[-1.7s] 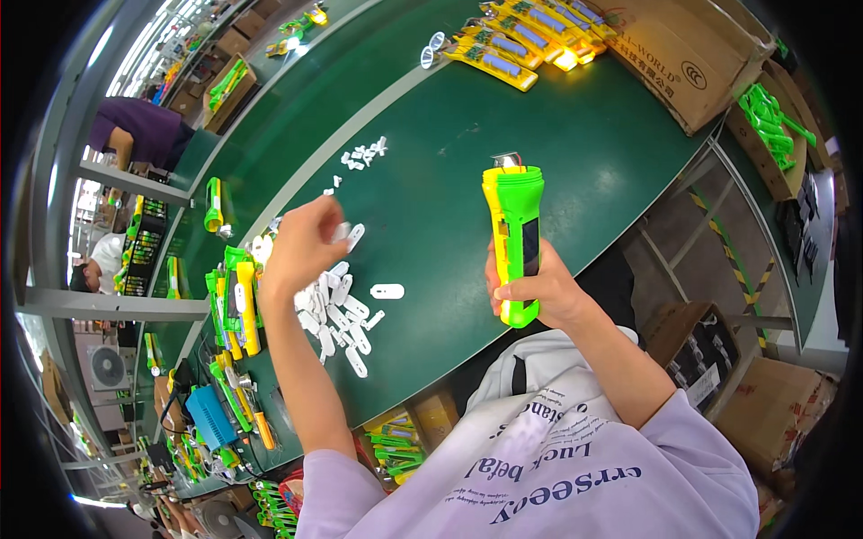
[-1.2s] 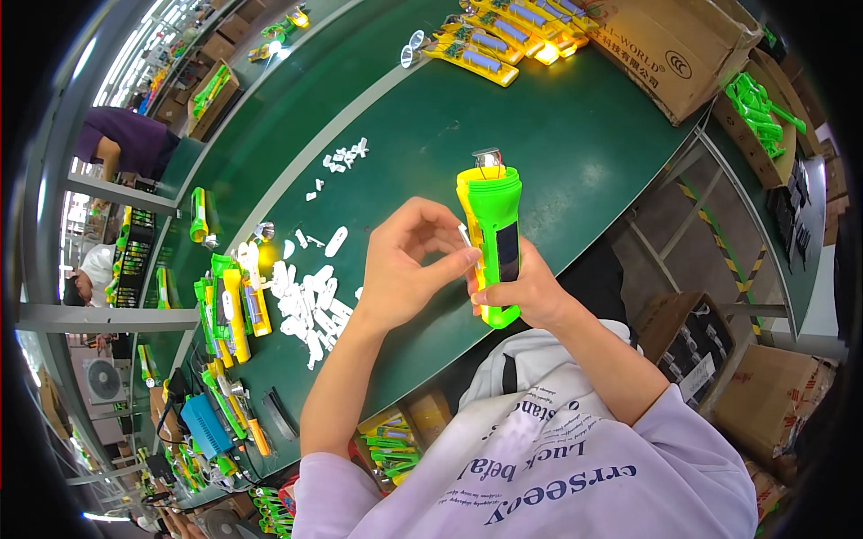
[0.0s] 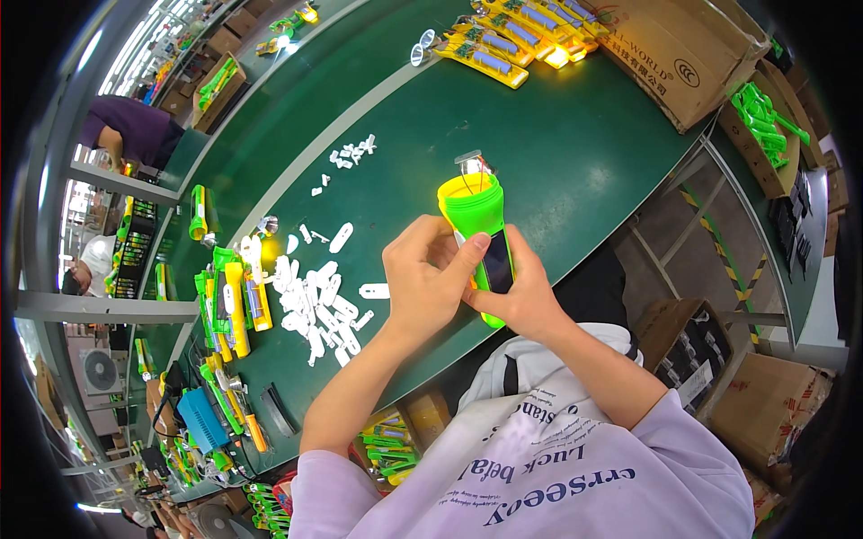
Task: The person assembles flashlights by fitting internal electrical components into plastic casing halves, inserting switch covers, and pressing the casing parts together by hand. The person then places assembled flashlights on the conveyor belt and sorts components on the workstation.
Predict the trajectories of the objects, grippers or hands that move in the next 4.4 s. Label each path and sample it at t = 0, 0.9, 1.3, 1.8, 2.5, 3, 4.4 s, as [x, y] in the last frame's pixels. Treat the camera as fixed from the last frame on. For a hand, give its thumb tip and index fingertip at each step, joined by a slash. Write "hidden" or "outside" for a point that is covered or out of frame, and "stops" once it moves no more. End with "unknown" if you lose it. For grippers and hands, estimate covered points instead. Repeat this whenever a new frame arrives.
green and yellow flashlight: [480, 245] [479, 256] [484, 261] [481, 265] [465, 271] [483, 270] [495, 251]
white oval switch cover: [460, 241] hidden hidden hidden [463, 264] [499, 250] [510, 234]
left hand: [485, 238]/[467, 234] [496, 277]/[472, 234] [496, 277]/[476, 233] [494, 289]/[476, 239] [439, 202]/[465, 212] [446, 209]/[456, 227] [387, 210]/[383, 201]
right hand: [461, 296]/[475, 249] [461, 297]/[484, 259] [471, 298]/[493, 259] [473, 301]/[493, 266] [457, 312]/[452, 281] [480, 327]/[458, 290] [490, 295]/[474, 272]

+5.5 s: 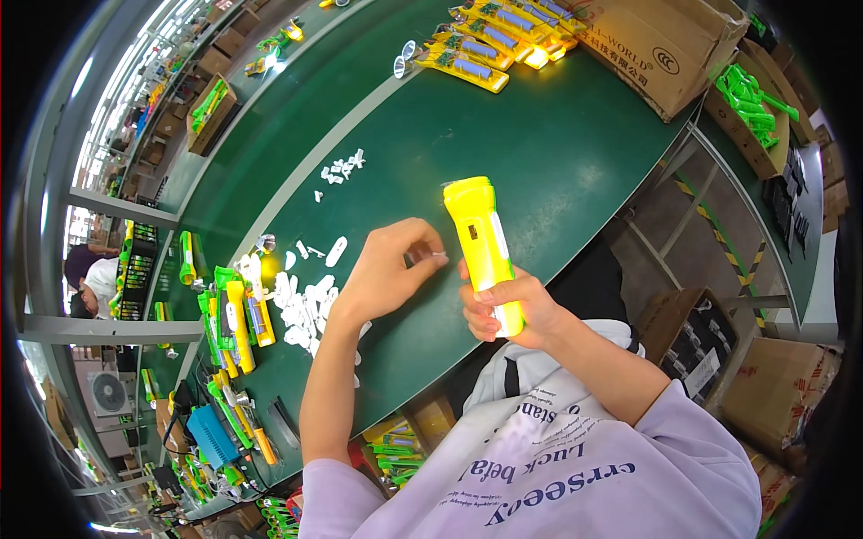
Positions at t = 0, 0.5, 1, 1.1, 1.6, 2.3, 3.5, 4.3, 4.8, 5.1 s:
green and yellow flashlight: [485, 253] [479, 261] [474, 271] [475, 265] [476, 250] stops
white oval switch cover: [499, 236] [491, 250] [483, 258] [486, 253] [493, 234] [496, 242] [495, 247] stops
small white switch button: [438, 255] [463, 256] [453, 265] [454, 258] [470, 249] [475, 256] hidden hidden hidden [477, 270]
left hand: [435, 263]/[432, 253] [454, 258]/[449, 248] [443, 258]/[431, 256] [446, 259]/[426, 240] [467, 250]/[443, 205] [476, 260]/[451, 220] [471, 267]/[441, 241] [470, 271]/[438, 244] [477, 275]/[441, 243] [481, 277]/[446, 242]
right hand: [482, 298]/[464, 276] [473, 320]/[458, 291] [458, 334]/[456, 300] [459, 329]/[456, 298] [478, 264]/[481, 239] [482, 271]/[485, 244] [483, 283]/[491, 248] stops

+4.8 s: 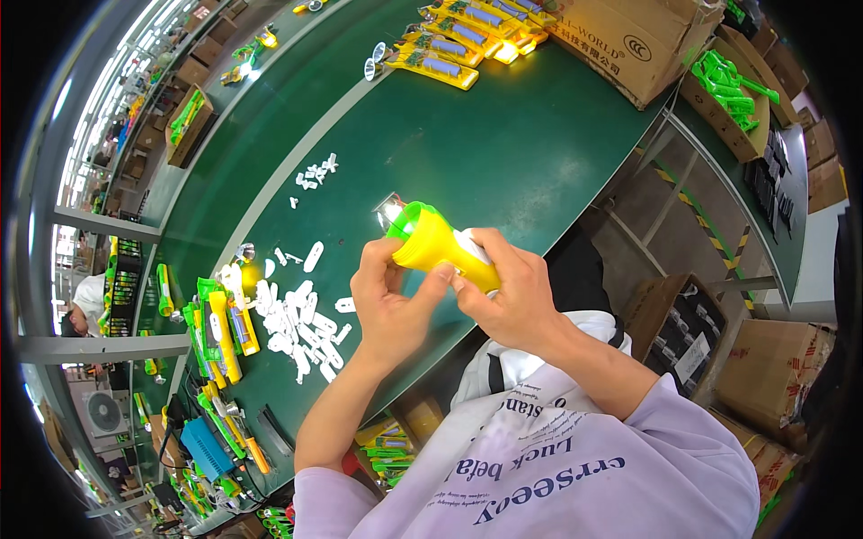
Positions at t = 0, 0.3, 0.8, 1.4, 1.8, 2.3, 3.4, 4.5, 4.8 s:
green and yellow flashlight: [444, 249] [446, 249] [446, 248] [418, 271] [329, 224] [204, 210] [221, 172] stops
left hand: [449, 273]/[412, 243] [454, 275]/[416, 242] [451, 272]/[418, 243] [429, 276]/[354, 221] [369, 271]/[336, 257] [221, 219]/[214, 243] [433, 312]/[431, 308] [549, 154]/[541, 167] [547, 163]/[540, 175]
right hand: [455, 285]/[465, 243] [461, 283]/[465, 242] [457, 282]/[465, 244] [479, 265]/[453, 232] [383, 273]/[357, 279] [474, 421]/[461, 426] [464, 438]/[449, 436] [572, 377]/[568, 389] [562, 394]/[557, 403]

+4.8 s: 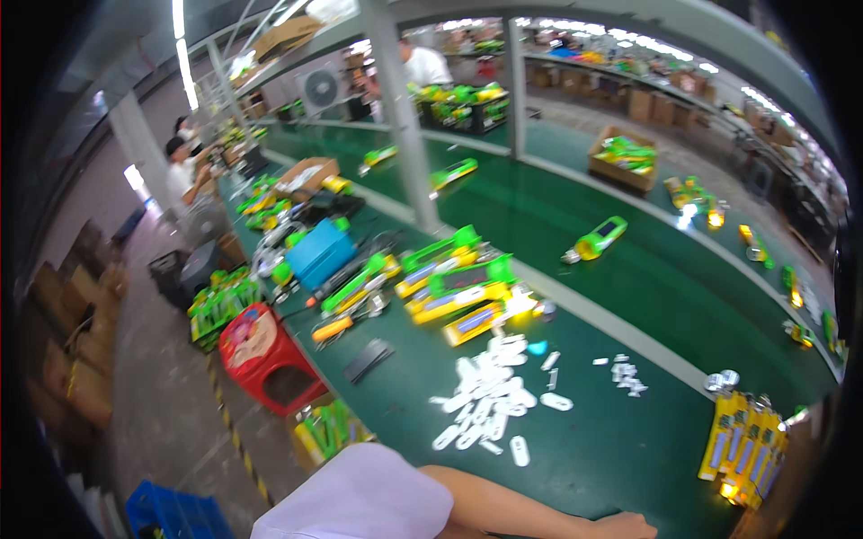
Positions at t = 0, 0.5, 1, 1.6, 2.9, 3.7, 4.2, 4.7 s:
left hand: outside [645, 512]/[632, 515] [648, 493]/[632, 497] [641, 518]/[637, 508] outside outside outside outside

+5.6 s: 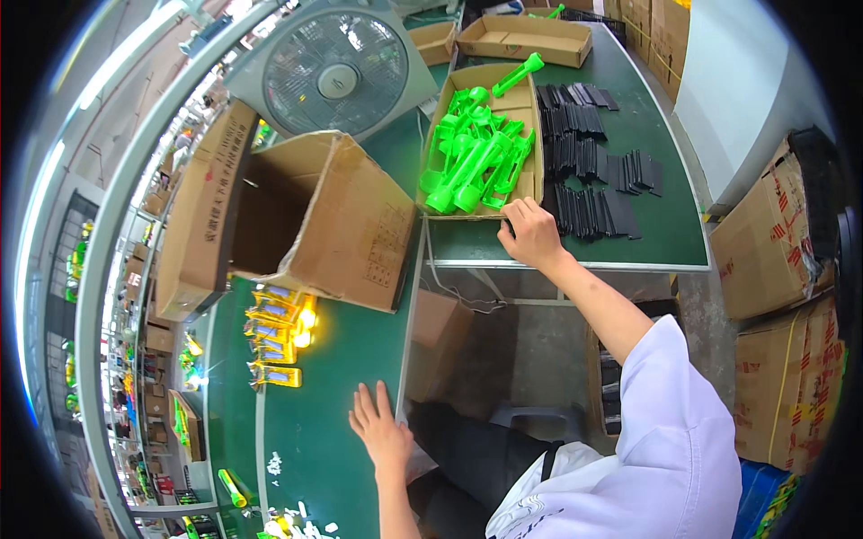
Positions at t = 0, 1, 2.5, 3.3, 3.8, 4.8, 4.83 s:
left hand: [397, 425]/[379, 384] [412, 402]/[392, 368] [283, 424]/[265, 430] [285, 421]/[269, 429] unknown
right hand: [506, 224]/[509, 215] [490, 212]/[493, 187] [252, 420]/[260, 425] [267, 397]/[281, 401] [286, 391]/[285, 390] [267, 408]/[279, 411] [266, 411]/[278, 414]

